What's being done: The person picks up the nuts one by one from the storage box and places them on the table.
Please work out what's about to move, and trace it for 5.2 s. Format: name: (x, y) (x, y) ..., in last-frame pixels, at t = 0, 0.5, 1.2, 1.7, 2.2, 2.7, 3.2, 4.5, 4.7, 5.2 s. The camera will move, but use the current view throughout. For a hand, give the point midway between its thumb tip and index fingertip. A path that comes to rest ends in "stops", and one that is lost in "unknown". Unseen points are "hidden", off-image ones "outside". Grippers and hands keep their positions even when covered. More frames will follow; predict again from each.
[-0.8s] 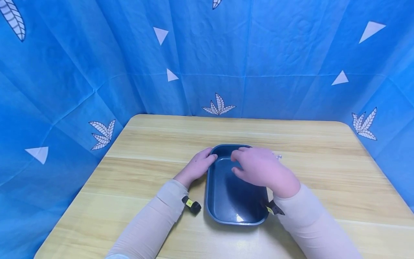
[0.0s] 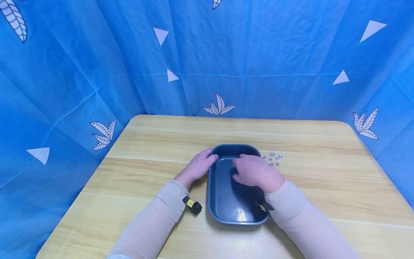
right hand: (233, 173) (235, 173) (237, 175) (240, 177) (240, 177) (239, 178) (238, 178) (249, 171) stops

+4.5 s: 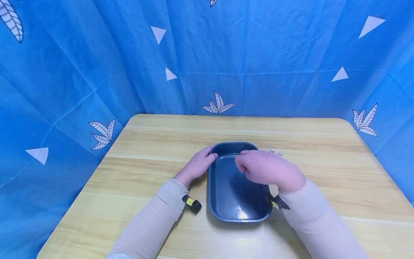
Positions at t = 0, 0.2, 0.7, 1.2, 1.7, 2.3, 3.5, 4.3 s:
right hand: (248, 169) (247, 169) (250, 168) (258, 162) (269, 155) (280, 154) (281, 157) (274, 153)

